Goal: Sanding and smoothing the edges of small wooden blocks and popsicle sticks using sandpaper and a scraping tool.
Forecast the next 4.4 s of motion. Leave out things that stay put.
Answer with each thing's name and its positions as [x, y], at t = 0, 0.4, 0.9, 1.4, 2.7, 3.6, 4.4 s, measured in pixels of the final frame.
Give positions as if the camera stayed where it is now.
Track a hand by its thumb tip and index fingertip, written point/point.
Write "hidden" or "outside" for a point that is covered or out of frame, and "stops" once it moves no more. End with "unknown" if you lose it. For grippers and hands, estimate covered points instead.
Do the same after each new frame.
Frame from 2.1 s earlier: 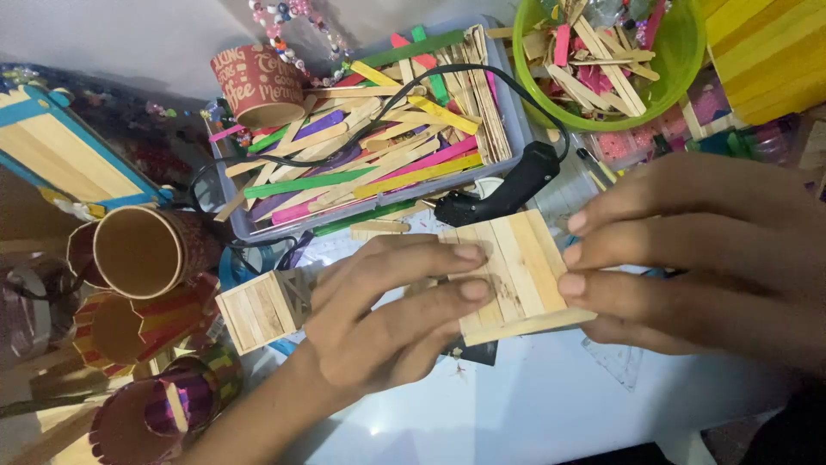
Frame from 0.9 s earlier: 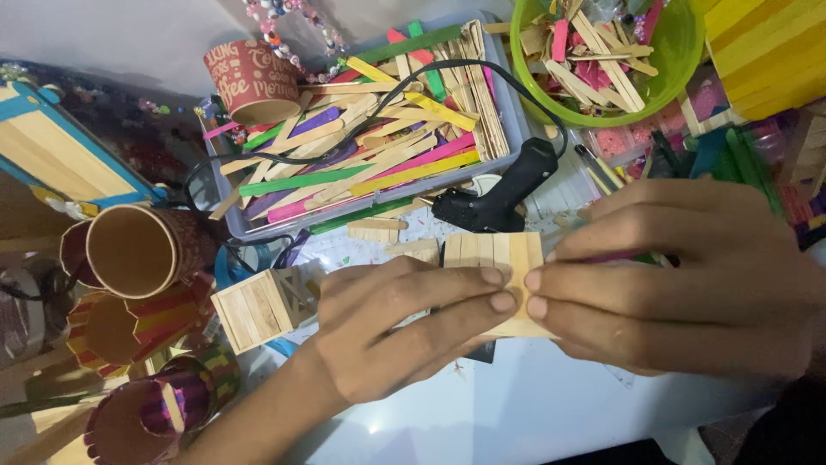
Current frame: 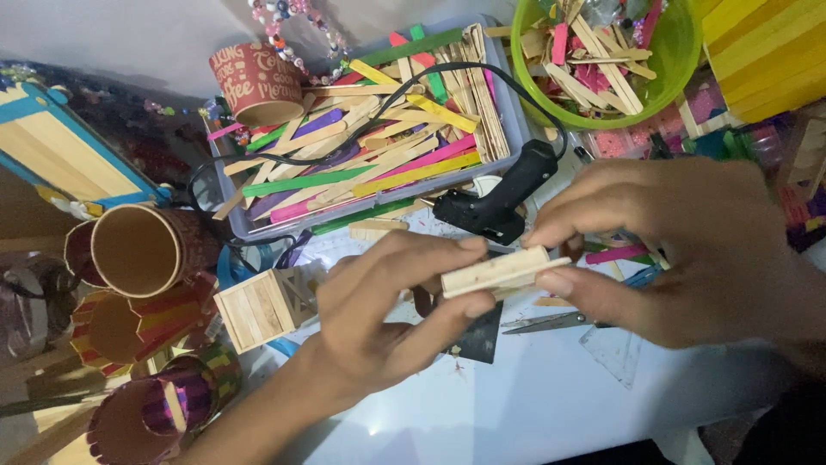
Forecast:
small popsicle-stick panel with edge strips: [501, 273] [501, 285] [522, 269] [539, 282] [505, 271] [498, 249] [511, 269]
left hand: [483, 299]/[470, 248] [405, 255]/[452, 229] [479, 305]/[481, 266] [476, 304]/[486, 276] [503, 324]/[485, 241] [491, 305]/[439, 204] [490, 303]/[468, 252]
right hand: [539, 283]/[535, 229] [541, 262]/[527, 227] [562, 232]/[530, 196] [571, 253]/[550, 212] [539, 271]/[546, 199] [520, 306]/[529, 277] [510, 288]/[513, 255]

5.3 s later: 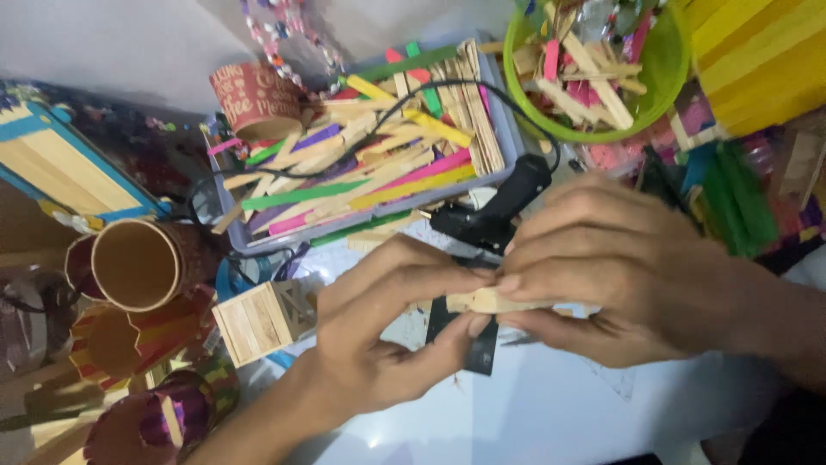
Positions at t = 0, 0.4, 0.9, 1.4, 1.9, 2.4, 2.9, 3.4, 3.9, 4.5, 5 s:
small popsicle-stick panel with edge strips: [501, 300] [498, 266] [478, 264] [384, 260] [418, 291] [423, 278] [431, 277] [430, 278] [425, 277] [430, 285] [428, 283]
black sandpaper sheet: [465, 328] [465, 328] [465, 328] [465, 328] [501, 313] [533, 332] stops
pale yellow utility knife: hidden hidden hidden [613, 214] [613, 214] [613, 214] [613, 214] [610, 211] [619, 301] [512, 294] [505, 290]
left hand: [482, 313]/[480, 273] [470, 296]/[450, 252] [467, 293]/[425, 236] [380, 264]/[302, 211] [430, 303]/[433, 289] [420, 314]/[406, 273] [404, 286]/[429, 252] [390, 280]/[430, 246] [405, 288]/[417, 251] [391, 291]/[441, 258] [411, 302]/[419, 256]
right hand: [505, 328]/[494, 286] [533, 288]/[532, 230] [519, 279]/[523, 229] [464, 325]/[470, 294] [507, 407]/[474, 364] [586, 342]/[554, 293] [635, 311]/[611, 259] [614, 237]/[627, 189] [639, 335]/[601, 285] [533, 329]/[507, 293] [541, 312]/[501, 283]

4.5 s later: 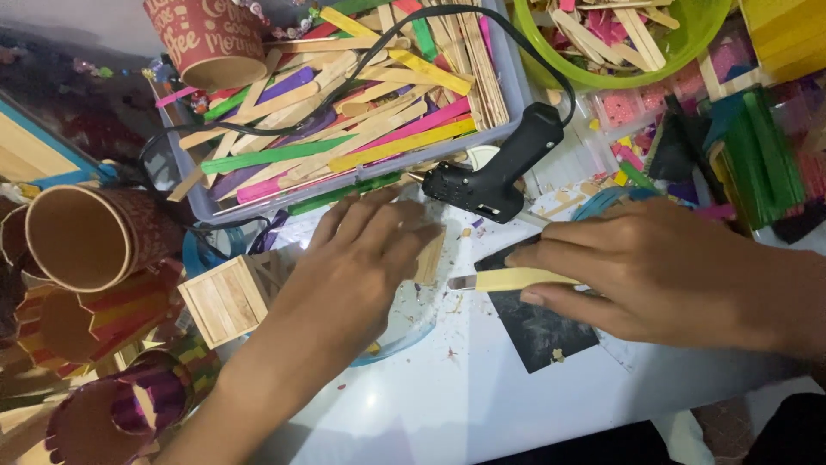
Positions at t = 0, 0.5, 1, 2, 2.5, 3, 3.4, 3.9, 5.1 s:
small popsicle-stick panel with edge strips: [423, 256] [421, 253] [425, 248] [428, 260] [422, 260] [425, 252] [443, 242] [443, 250] [442, 250]
pale yellow utility knife: [536, 278] [526, 273] [528, 284] [523, 270] [524, 268] [519, 265] [530, 270] [495, 282] [467, 267]
left hand: [380, 263]/[435, 226] [402, 275]/[410, 223] [404, 274]/[415, 225] [420, 270]/[430, 241] [387, 285]/[386, 254] [403, 281]/[406, 232] [426, 275]/[429, 239] [399, 242]/[418, 243] [391, 253]/[419, 251]
right hand: [537, 302]/[508, 262] [546, 283]/[503, 252] [564, 286]/[514, 258] [558, 283]/[525, 257] [566, 279]/[530, 254] [557, 279]/[522, 253] [564, 294]/[525, 258] [563, 298]/[517, 265] [578, 285]/[521, 256]

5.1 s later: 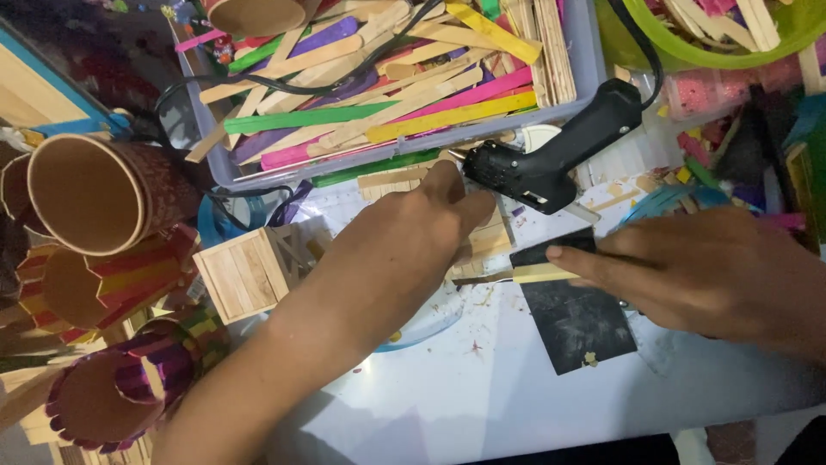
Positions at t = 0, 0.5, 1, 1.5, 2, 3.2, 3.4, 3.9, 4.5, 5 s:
pale yellow utility knife: [546, 271] [545, 261] [541, 260] [544, 259] [537, 264] [534, 260] [534, 259] [537, 257] [536, 264] [528, 261]
right hand: [621, 287]/[565, 252] [606, 276]/[559, 248] [606, 276]/[551, 248] [607, 276]/[552, 245] [622, 252]/[540, 248] [614, 255]/[539, 245] [620, 258]/[540, 243] [628, 261]/[546, 241] [625, 258]/[545, 250] [610, 250]/[534, 243]

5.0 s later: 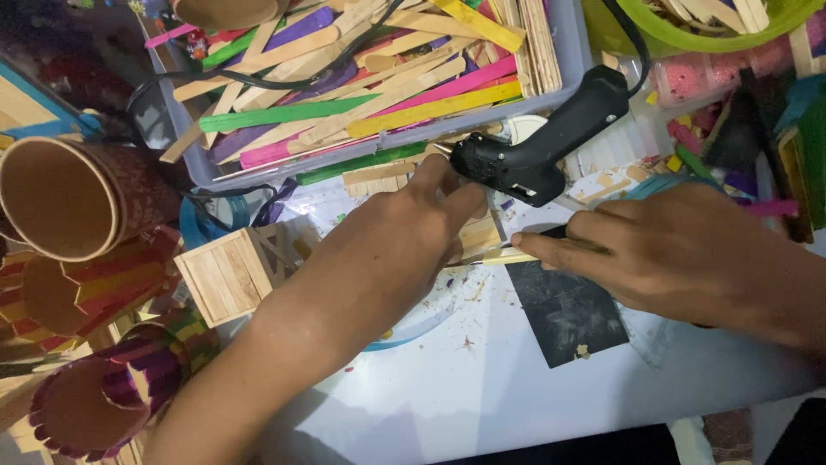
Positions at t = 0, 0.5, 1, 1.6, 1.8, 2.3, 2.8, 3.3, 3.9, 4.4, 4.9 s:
pale yellow utility knife: [520, 256] [523, 255] [531, 254] [529, 258] [521, 261] [524, 256] [532, 254] [529, 259] [526, 255] [537, 259] [522, 257]
right hand: [602, 243]/[525, 237] [612, 246]/[529, 239] [613, 253]/[541, 240] [609, 249]/[536, 242] [603, 254]/[527, 245] [597, 256]/[529, 242] [617, 247]/[538, 240] [610, 257]/[538, 245] [615, 249]/[534, 241] [622, 281]/[562, 249] [604, 254]/[530, 242]

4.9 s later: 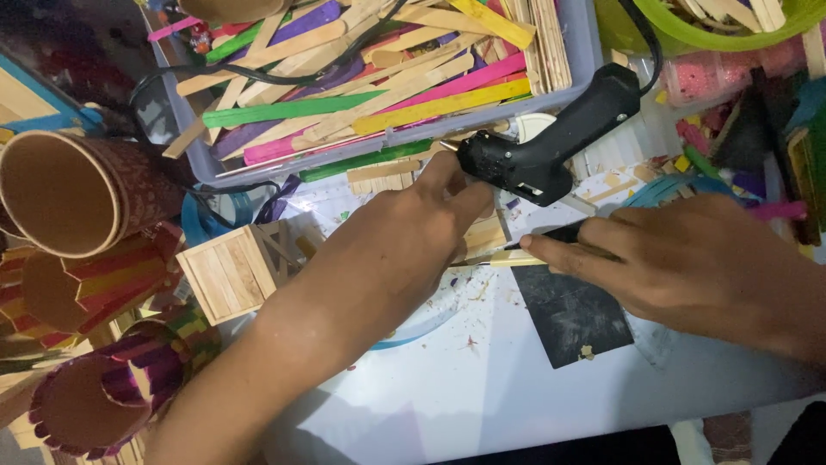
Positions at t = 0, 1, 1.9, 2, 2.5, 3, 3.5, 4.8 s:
pale yellow utility knife: [527, 257] [527, 259] [541, 262] [535, 263] [528, 257] [544, 255] [529, 257] [540, 255]
left hand: [421, 234]/[461, 236] [412, 235]/[462, 234] [423, 233]/[468, 229] [419, 232]/[467, 231] [407, 239]/[472, 226] [403, 240]/[469, 227] stops
right hand: [610, 255]/[535, 243] [614, 255]/[534, 246] [626, 280]/[561, 254] [617, 270]/[547, 251] [625, 246]/[539, 245] [633, 279]/[559, 247] [608, 257]/[537, 243] [626, 260]/[550, 239]

